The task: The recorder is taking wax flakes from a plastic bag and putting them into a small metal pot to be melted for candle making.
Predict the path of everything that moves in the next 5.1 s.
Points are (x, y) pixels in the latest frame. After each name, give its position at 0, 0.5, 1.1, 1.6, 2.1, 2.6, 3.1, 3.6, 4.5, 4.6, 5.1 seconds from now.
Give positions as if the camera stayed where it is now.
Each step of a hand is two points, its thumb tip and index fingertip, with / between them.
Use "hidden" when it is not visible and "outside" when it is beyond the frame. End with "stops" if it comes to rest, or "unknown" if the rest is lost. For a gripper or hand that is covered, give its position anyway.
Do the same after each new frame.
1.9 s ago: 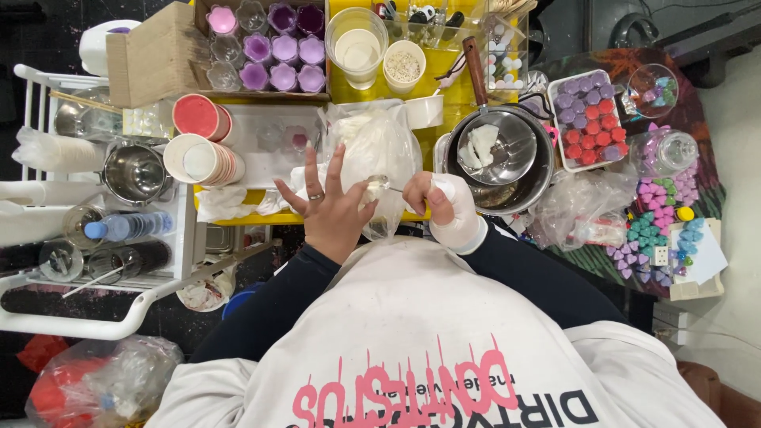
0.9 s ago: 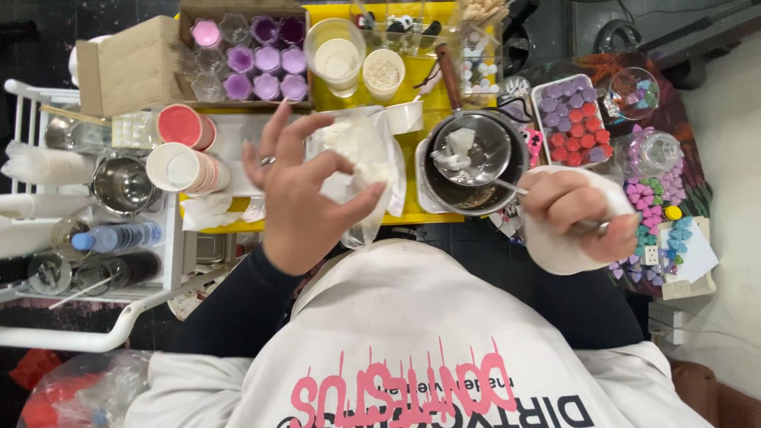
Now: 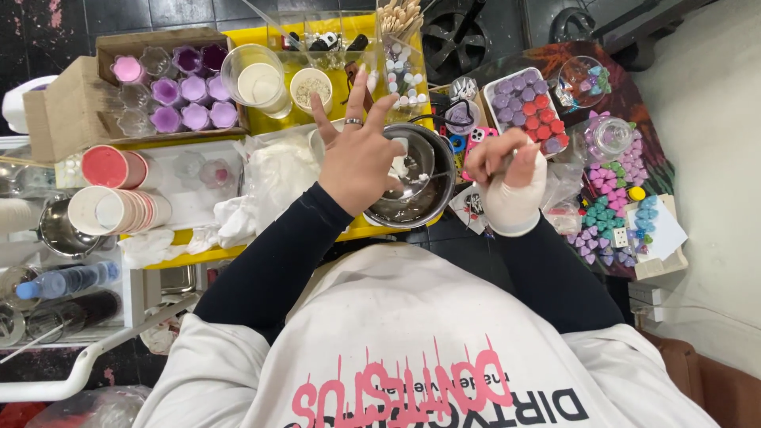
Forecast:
long metal spoon: (461, 169) (440, 140) (428, 128) (427, 131) (440, 124) (425, 131) (407, 131) (414, 137) (429, 174) (427, 172) (432, 167)
white wax chunk: (400, 166) (388, 156) (378, 154) (372, 158) (364, 162) (366, 163) (369, 162) (368, 163) (366, 175) stops
left hand: (397, 194)/(394, 169) (419, 162)/(417, 155) (405, 160)/(397, 160) (398, 173)/(394, 173) (393, 176)/(388, 176) (388, 168)/(386, 157) (401, 175)/(400, 168) (400, 185)/(397, 179) (369, 188)/(395, 169) stops
right hand: (535, 154)/(493, 168) (501, 107)/(474, 116) (512, 59)/(477, 89) (516, 53)/(480, 86) (556, 46)/(509, 80) (499, 87)/(468, 119) (444, 81)/(428, 127) (479, 61)/(452, 110) (507, 198)/(486, 194) (485, 206)/(471, 194) (493, 191)/(475, 187)

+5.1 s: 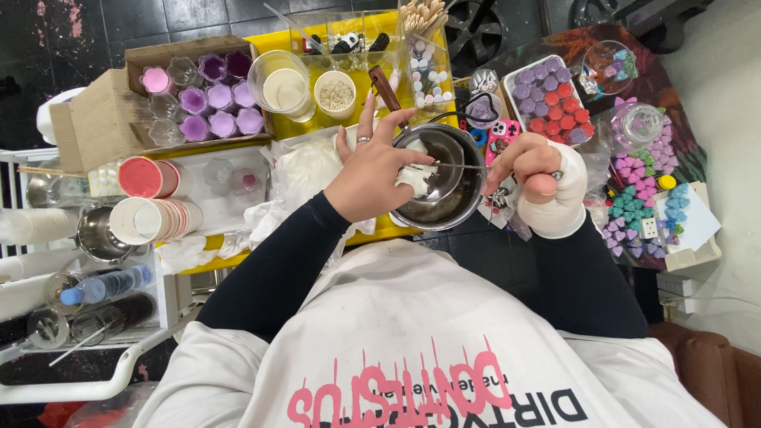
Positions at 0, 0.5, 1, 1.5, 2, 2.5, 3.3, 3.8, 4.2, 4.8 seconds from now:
long metal spoon: (476, 168) (486, 167) (472, 186) (437, 209) (493, 176) (481, 168) (477, 170) (470, 195) (478, 192) (503, 171)
left hand: (402, 194)/(428, 172) (395, 180)/(428, 159) (400, 190)/(420, 180) (398, 179)/(425, 167) (417, 176)/(422, 130) (424, 185)/(464, 128) (430, 182)/(449, 123) (432, 169)/(447, 115) (426, 192)/(384, 72) (380, 196)/(356, 105)
right hand: (543, 190)/(519, 185) (572, 148)/(537, 151) (485, 256)/(494, 224) (425, 288)/(435, 266) (567, 202)/(535, 197) (563, 168)/(526, 172) (554, 169)/(521, 173) (515, 236)/(495, 222) (521, 229)/(506, 218) (574, 161)/(558, 159)

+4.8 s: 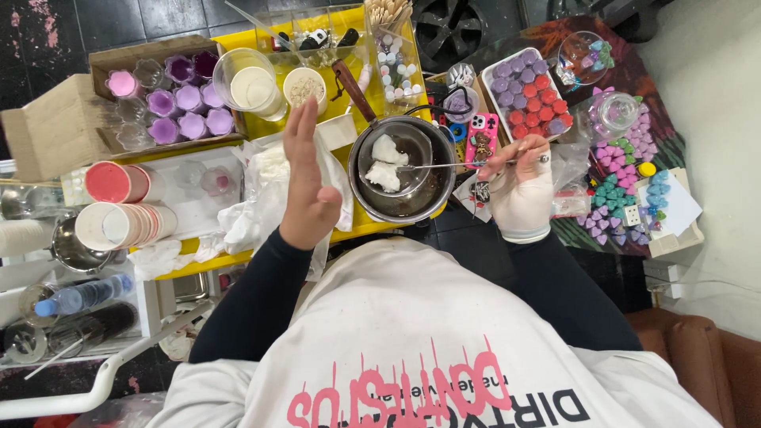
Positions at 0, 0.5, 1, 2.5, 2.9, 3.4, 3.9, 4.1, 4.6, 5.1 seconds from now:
long metal spoon: (470, 164) (486, 181) (503, 192) (492, 167) (496, 154) (485, 142) (491, 158) (498, 158) (474, 150) (503, 153)
left hand: (335, 195)/(310, 105) (315, 204)/(304, 138) (313, 206)/(304, 142) (308, 207)/(300, 146) (309, 208)/(299, 147) (310, 210)/(299, 147) (319, 206)/(308, 145) stops
right hand: (537, 151)/(522, 150) (550, 176)/(536, 168) (567, 203)/(550, 191) (578, 143)/(551, 132) (581, 125)/(549, 117) (568, 118)/(541, 108) (566, 136)/(543, 131) (582, 136)/(557, 130) (548, 128)/(529, 123) (594, 134)/(571, 128)

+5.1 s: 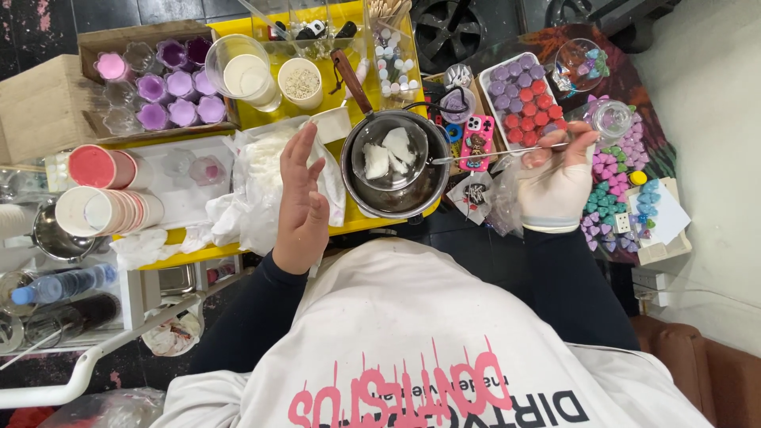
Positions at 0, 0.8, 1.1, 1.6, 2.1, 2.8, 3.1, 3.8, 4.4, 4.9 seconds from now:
long metal spoon: (505, 152) (360, 221) (312, 223) (282, 219) (266, 194) (272, 179) (277, 174) (285, 163) (288, 167) (285, 173)
plastic bag of white wax: (263, 174) (274, 177) (266, 185) (250, 187) (252, 184) (255, 180) (272, 185) (291, 179) stops
left hand: (317, 191)/(308, 129) (264, 245)/(270, 222) (244, 222)/(239, 192) (250, 239)/(238, 193) (226, 227)/(239, 215) (229, 214)/(240, 186) (257, 202)/(244, 146) (280, 186)/(254, 133) (286, 189)/(253, 136) (288, 186)/(255, 135)
right hand: (599, 137)/(576, 129) (390, 214)/(372, 212) (314, 222)/(308, 223) (297, 239)/(301, 230) (267, 198)/(280, 196) (286, 169)/(290, 169) (289, 165)/(294, 164) (298, 133)/(299, 148) (306, 132)/(298, 154) (294, 143)/(293, 165)

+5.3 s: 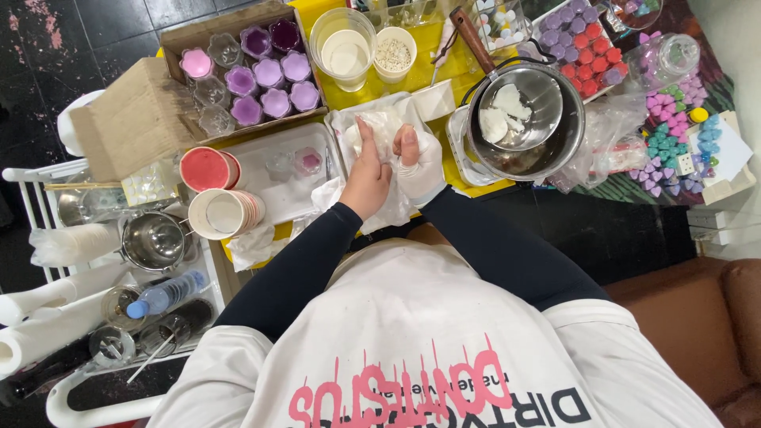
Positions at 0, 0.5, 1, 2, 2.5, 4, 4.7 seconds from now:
long metal spoon: hidden hidden hidden (413, 170) (421, 188) (415, 195) (613, 124)
white wax chunk: hidden hidden hidden hidden hidden (392, 201) (495, 133)
left hand: (383, 168)/(353, 118) (383, 171)/(352, 120) (383, 167)/(352, 117) (368, 193)/(384, 154) (393, 194)/(381, 202) (393, 212)/(387, 206) (495, 150)/(477, 132)
right hand: (408, 131)/(401, 154) (401, 145)/(401, 165) (387, 185)/(393, 191) (446, 170)/(429, 178) (447, 198)/(432, 199) (447, 203)/(426, 204) outside/(674, 132)

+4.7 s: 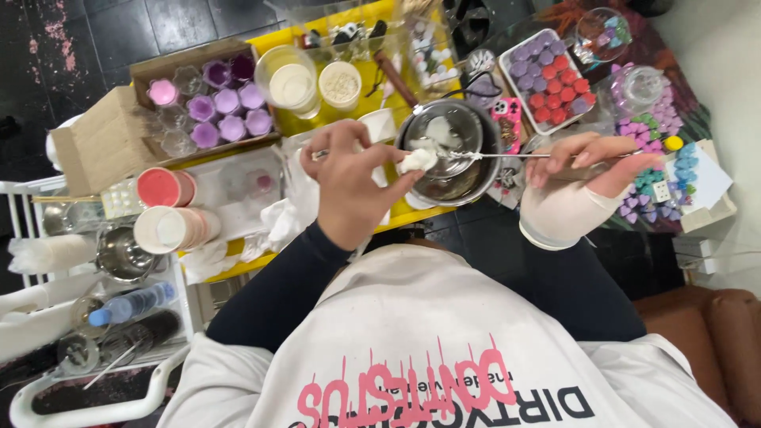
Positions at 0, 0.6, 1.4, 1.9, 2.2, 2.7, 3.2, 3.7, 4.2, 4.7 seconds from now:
long metal spoon: (529, 156) (498, 126) (498, 99) (493, 92) (502, 84) (537, 99) (510, 128) (511, 134) (518, 116) (514, 113)
white wax chunk: (417, 160) (453, 143) (455, 137) (447, 143) (447, 144) (444, 143) (440, 145) (440, 143) (447, 133) (447, 133)
left hand: (419, 177)/(400, 160) (472, 145)/(469, 130) (465, 134)/(459, 135) (461, 143)/(455, 143) (458, 147)/(451, 148) (423, 155)/(453, 143) (416, 164)/(451, 140) (412, 159)/(449, 137) (469, 159)/(459, 82) (469, 150)/(451, 72)
right hand: (655, 172)/(581, 165) (567, 108)/(527, 116) (555, 44)/(520, 75) outside/(521, 46) outside/(539, 40) (688, 48)/(606, 84) (600, 138)/(544, 146) (600, 132)/(545, 151) (650, 75)/(574, 110) (617, 46)/(566, 100)

